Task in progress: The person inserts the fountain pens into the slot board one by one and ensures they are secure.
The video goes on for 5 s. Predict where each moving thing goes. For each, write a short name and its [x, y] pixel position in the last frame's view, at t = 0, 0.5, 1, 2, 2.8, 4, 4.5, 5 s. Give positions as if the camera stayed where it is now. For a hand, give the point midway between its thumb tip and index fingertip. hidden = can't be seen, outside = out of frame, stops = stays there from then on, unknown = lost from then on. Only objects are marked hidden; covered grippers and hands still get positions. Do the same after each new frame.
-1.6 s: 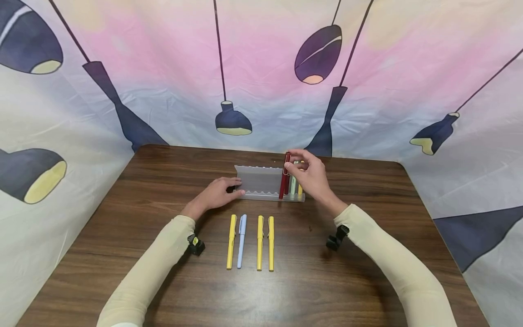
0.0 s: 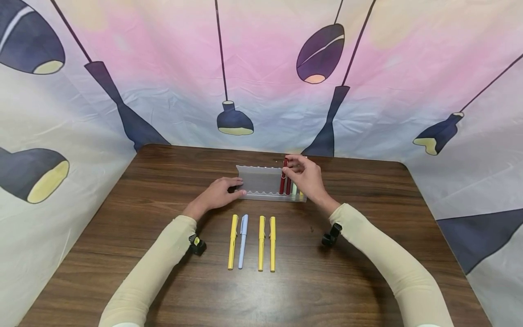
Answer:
right hand: [278, 163] [277, 161] [279, 162] [275, 202] [264, 222] [265, 224] [266, 224] [268, 220]

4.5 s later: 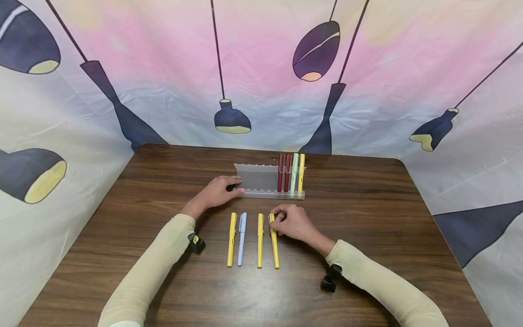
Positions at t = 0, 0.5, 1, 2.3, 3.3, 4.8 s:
yellow fountain pen: [275, 241] [276, 238] [276, 223] [275, 175] stops
right hand: [264, 221] [266, 217] [268, 201] [271, 158] stops

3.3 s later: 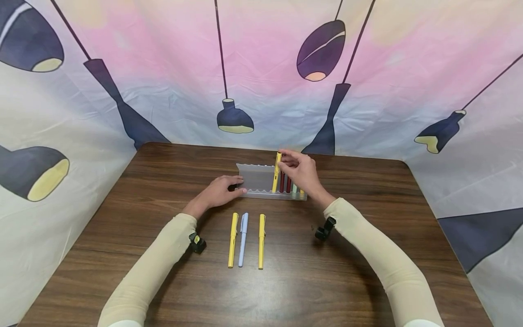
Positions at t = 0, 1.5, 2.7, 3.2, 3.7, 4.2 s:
right hand: [272, 157] [271, 157] [267, 199] [258, 213] [254, 218] [252, 220]

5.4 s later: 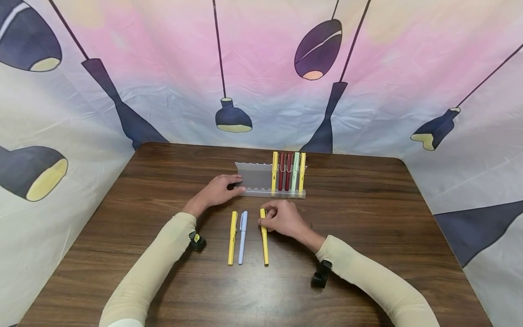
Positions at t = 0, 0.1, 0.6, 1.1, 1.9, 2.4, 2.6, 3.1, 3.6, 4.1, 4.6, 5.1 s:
yellow fountain pen: [265, 237] [266, 235] [268, 220] [271, 205] [271, 180] [271, 169] [271, 167] [269, 171] stops
right hand: [253, 216] [254, 213] [259, 199] [262, 184] [264, 161] [263, 151] [264, 150] [261, 154] stops

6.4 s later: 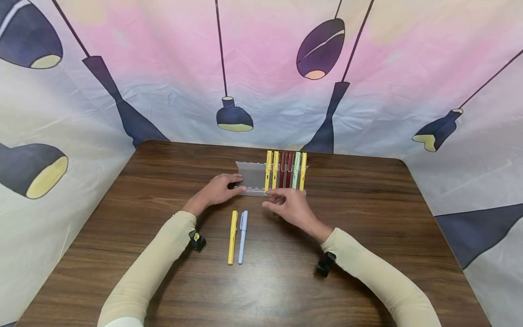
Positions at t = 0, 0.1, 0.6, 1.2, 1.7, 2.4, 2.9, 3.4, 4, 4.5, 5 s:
light blue fountain pen: [243, 237] [243, 237] [243, 237] [242, 236] [243, 237] [244, 237] [247, 238] [250, 238] [254, 236] [257, 235] [265, 219]
right hand: [258, 200] [255, 203] [242, 214] [236, 216] [234, 217] [234, 218] [237, 219] [238, 220] [242, 216] [245, 216] [255, 199]

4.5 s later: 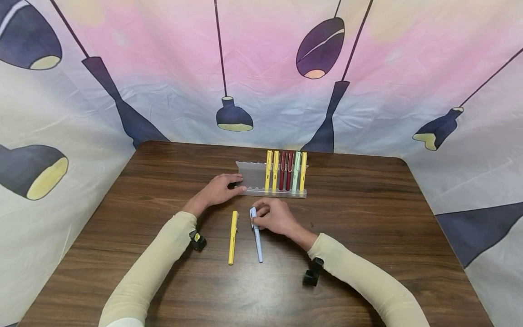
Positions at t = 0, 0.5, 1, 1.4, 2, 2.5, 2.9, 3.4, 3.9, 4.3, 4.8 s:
light blue fountain pen: [257, 235] [266, 219] [269, 199] [267, 182] [264, 170] stops
right hand: [245, 216] [256, 199] [260, 179] [260, 165] [257, 153] [255, 154] [255, 157] [254, 157] [254, 155] [257, 160] [262, 176]

